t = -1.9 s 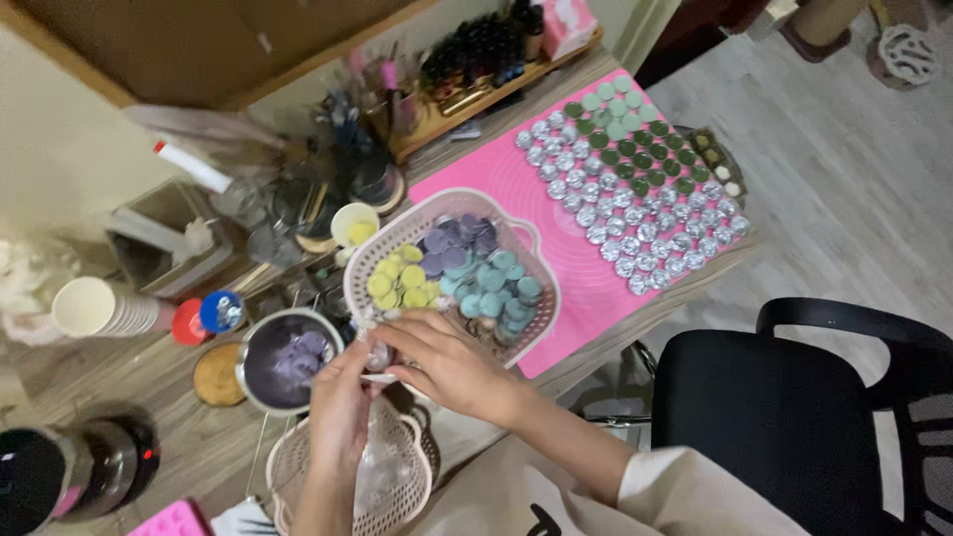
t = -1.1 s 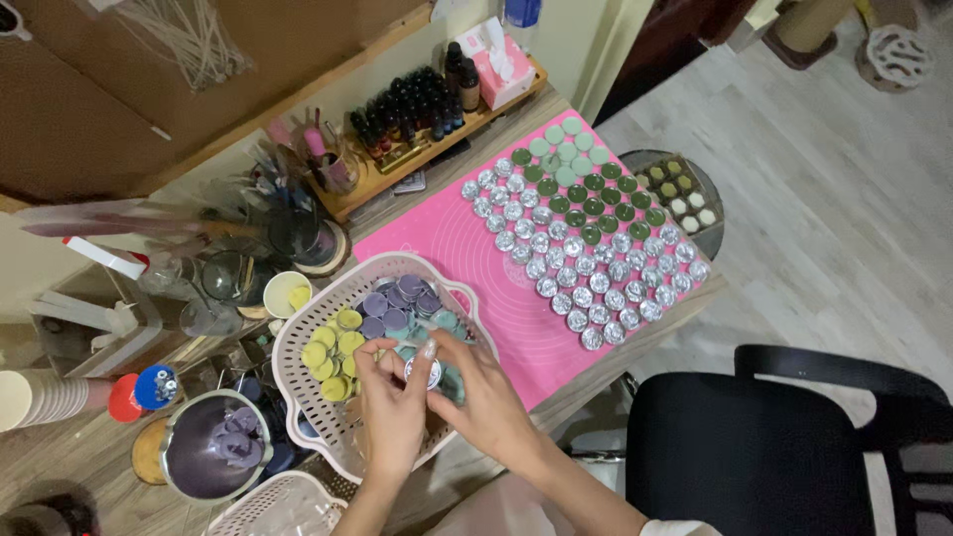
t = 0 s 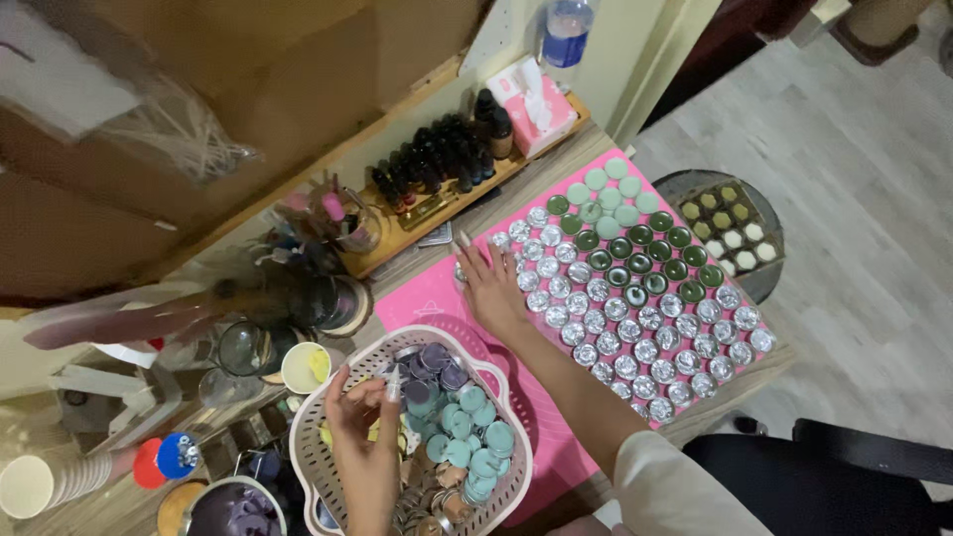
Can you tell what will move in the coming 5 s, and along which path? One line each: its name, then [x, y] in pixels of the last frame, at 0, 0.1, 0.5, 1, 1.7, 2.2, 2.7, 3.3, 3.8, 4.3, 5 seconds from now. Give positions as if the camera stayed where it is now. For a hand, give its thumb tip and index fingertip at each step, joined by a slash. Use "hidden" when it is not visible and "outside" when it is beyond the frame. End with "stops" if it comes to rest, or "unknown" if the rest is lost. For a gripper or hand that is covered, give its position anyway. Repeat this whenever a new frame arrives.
silver tealight cup: [462, 272] [461, 270] [466, 244] stops
left hand: [394, 398]/[348, 366] [393, 395]/[349, 362] [395, 381]/[354, 347] [393, 379]/[354, 347] [389, 385]/[345, 349] [408, 398]/[368, 362] [395, 424]/[357, 392] [358, 447]/[314, 418] outside/[206, 519] outside outside
right hand: [463, 286]/[462, 247] [457, 286]/[461, 244] [457, 299]/[464, 260] [458, 292]/[458, 254] [509, 318]/[518, 282] [611, 431]/[670, 415] [616, 421]/[666, 408] [588, 430]/[634, 402] [528, 329]/[523, 305] [490, 311]/[486, 284] [436, 328]/[436, 307]

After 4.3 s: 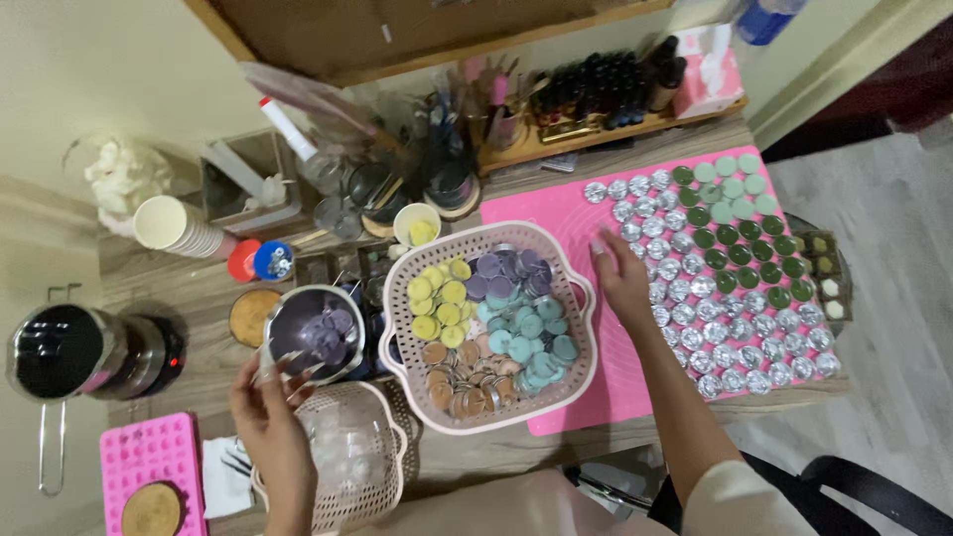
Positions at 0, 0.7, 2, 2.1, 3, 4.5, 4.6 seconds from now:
purple wax disc: hidden hidden hidden hidden [284, 365] [243, 368] [246, 367]
left hand: [272, 375]/[259, 357] [228, 379]/[224, 359] [285, 358]/[323, 326] [275, 362]/[313, 329] [241, 366]/[304, 360] [254, 373]/[270, 333] [256, 374]/[271, 332]
right hand: [596, 251]/[599, 227] [533, 252]/[540, 234] [316, 367]/[325, 355] [316, 369]/[325, 359] [297, 361]/[298, 375] [249, 385]/[228, 345] [254, 382]/[234, 345]

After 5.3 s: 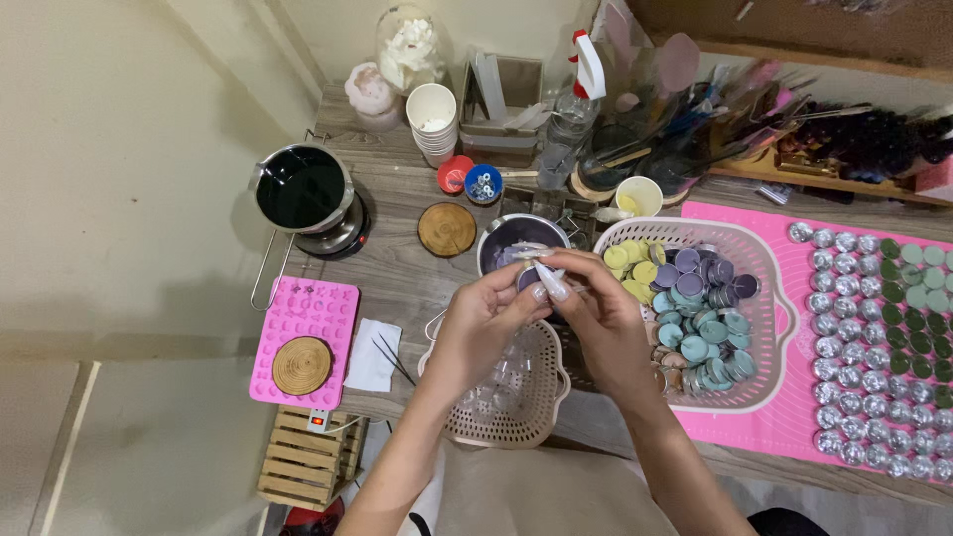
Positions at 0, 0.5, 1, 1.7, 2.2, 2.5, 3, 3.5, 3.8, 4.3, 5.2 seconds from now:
silver tealight cup: [529, 274] [530, 273] [533, 275] [532, 276] [531, 276] [521, 265] [521, 261] [514, 253] [508, 246] [497, 248] [475, 252]
purple wax disc: [530, 278] [531, 278] [532, 278] [533, 278] [529, 278] [520, 265] [521, 262] [515, 253] [509, 247] [499, 248] [480, 252]
yellow tealight candle: [530, 262] [530, 261] hidden hidden hidden [605, 295] hidden hidden hidden hidden hidden
left hand: [539, 288]/[554, 262] [538, 287]/[554, 265] [540, 290]/[557, 269] [539, 290]/[556, 267] [537, 288]/[554, 265] [491, 254]/[530, 249] [501, 255]/[527, 239] [499, 252]/[521, 236] [488, 241]/[513, 227] [469, 246]/[493, 240] [456, 249]/[472, 218]
right hand: [555, 290]/[546, 261] [558, 294]/[548, 262] [558, 288]/[548, 263] [555, 294]/[547, 265] [559, 292]/[551, 262] [569, 281]/[591, 258] [531, 275]/[538, 274] [535, 251]/[528, 268] [530, 247]/[523, 265] [505, 257]/[504, 280] [501, 238]/[499, 262]

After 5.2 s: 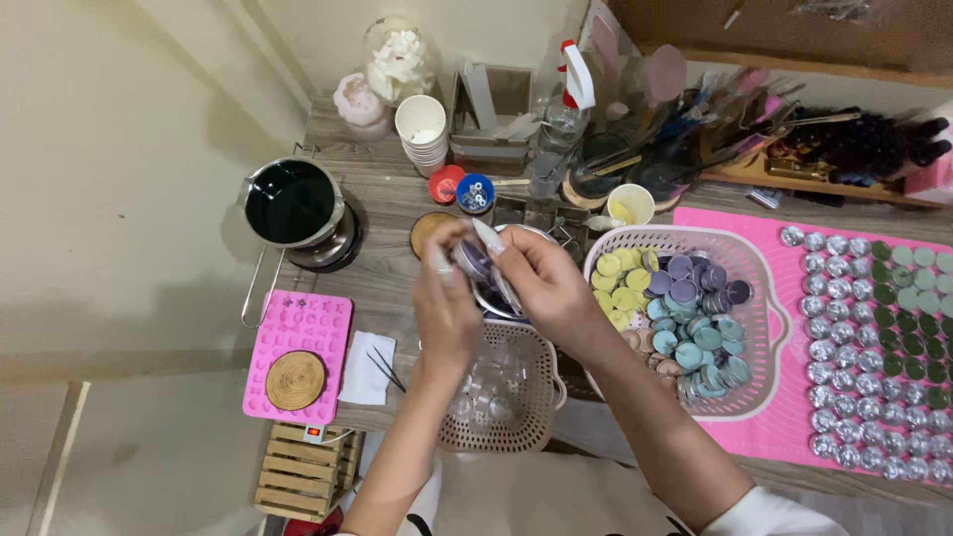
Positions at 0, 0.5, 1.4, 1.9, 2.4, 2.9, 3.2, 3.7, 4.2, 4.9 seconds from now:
silver tealight cup: [468, 262] [464, 266] [458, 271] [492, 270] [498, 265] [501, 265] [510, 268] [509, 275] [513, 270] [501, 269]
purple wax disc: [474, 259] [478, 259] [509, 281] hidden hidden hidden hidden hidden hidden hidden
left hand: [448, 261]/[465, 228] [460, 254]/[488, 258] [459, 282]/[456, 246] [511, 289]/[490, 239] [513, 284]/[491, 232] [501, 289]/[497, 233] [478, 264]/[511, 244] [490, 261]/[523, 254] [508, 277]/[513, 244] [513, 276]/[509, 244]
right hand: [494, 248]/[493, 271] [494, 252]/[488, 274] [523, 257]/[533, 269] [535, 242]/[519, 258] [547, 272]/[516, 256] [536, 279]/[522, 260] [530, 284]/[533, 262] [525, 283]/[526, 269] [529, 281]/[530, 268] [525, 277]/[516, 267]

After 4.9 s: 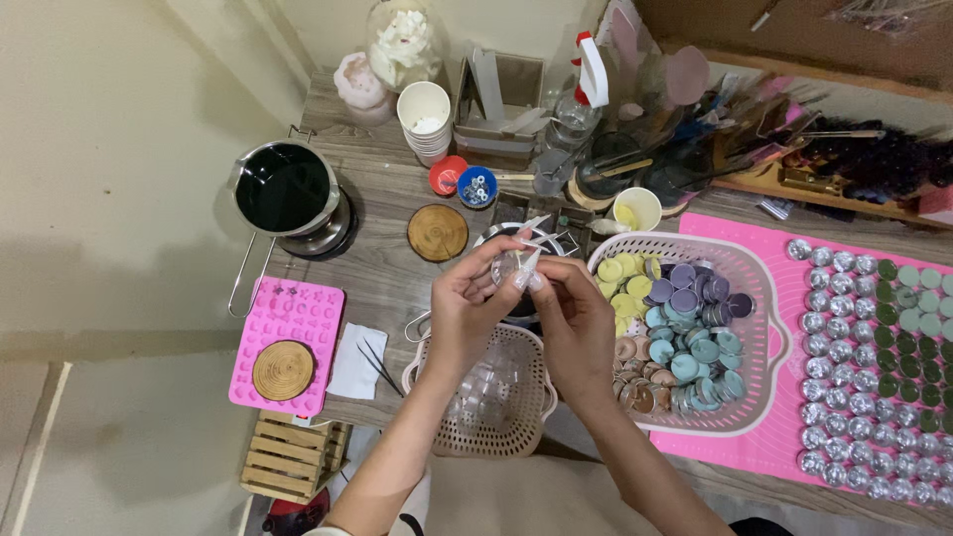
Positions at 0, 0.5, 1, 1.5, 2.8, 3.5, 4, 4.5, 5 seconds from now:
silver tealight cup: [509, 270] [513, 270] [515, 267] [500, 264] [496, 267] [500, 266] [502, 268] [502, 268] [534, 262]
left hand: [521, 278]/[519, 244] [522, 278]/[520, 248] [511, 277]/[515, 238] [465, 244]/[524, 227] [473, 242]/[518, 245] [480, 243]/[522, 247] [483, 242]/[510, 240] [488, 246]/[507, 239] [501, 261]/[497, 247]
right hand: [533, 280]/[524, 269] [533, 278]/[527, 268] [531, 278]/[530, 266] [522, 272]/[545, 248] [510, 275]/[527, 258] [514, 275]/[531, 263] [516, 269]/[517, 256] [519, 271]/[509, 270] [553, 270]/[544, 274]

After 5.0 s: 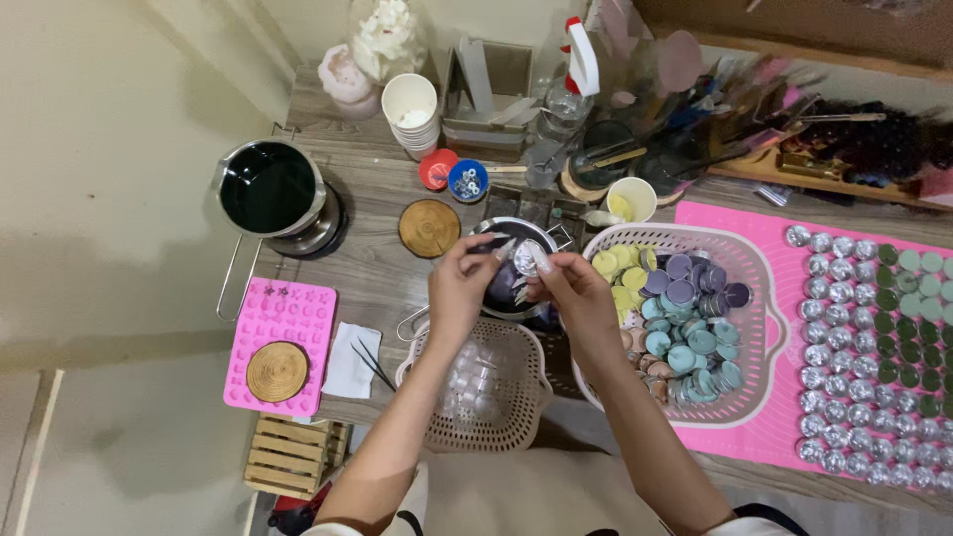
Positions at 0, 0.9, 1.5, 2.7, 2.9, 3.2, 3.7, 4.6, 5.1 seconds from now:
silver tealight cup: [529, 259] [539, 278] [547, 301] [807, 288] [803, 278] [813, 275] [810, 267] stops
left hand: [495, 260]/[491, 245] [547, 304]/[535, 252] [544, 320]/[542, 265] [751, 386]/[765, 285] [720, 367]/[723, 270] [722, 352]/[731, 253] [712, 343]/[724, 252] [554, 309]/[542, 275] [456, 279]/[472, 284]
right hand: [548, 266]/[539, 271] [552, 278]/[543, 287] [575, 283]/[544, 286] [789, 287]/[770, 280] [779, 280]/[763, 276] [783, 279]/[764, 280] [780, 278]/[762, 286] [754, 287]/[767, 274] [714, 279]/[712, 288]

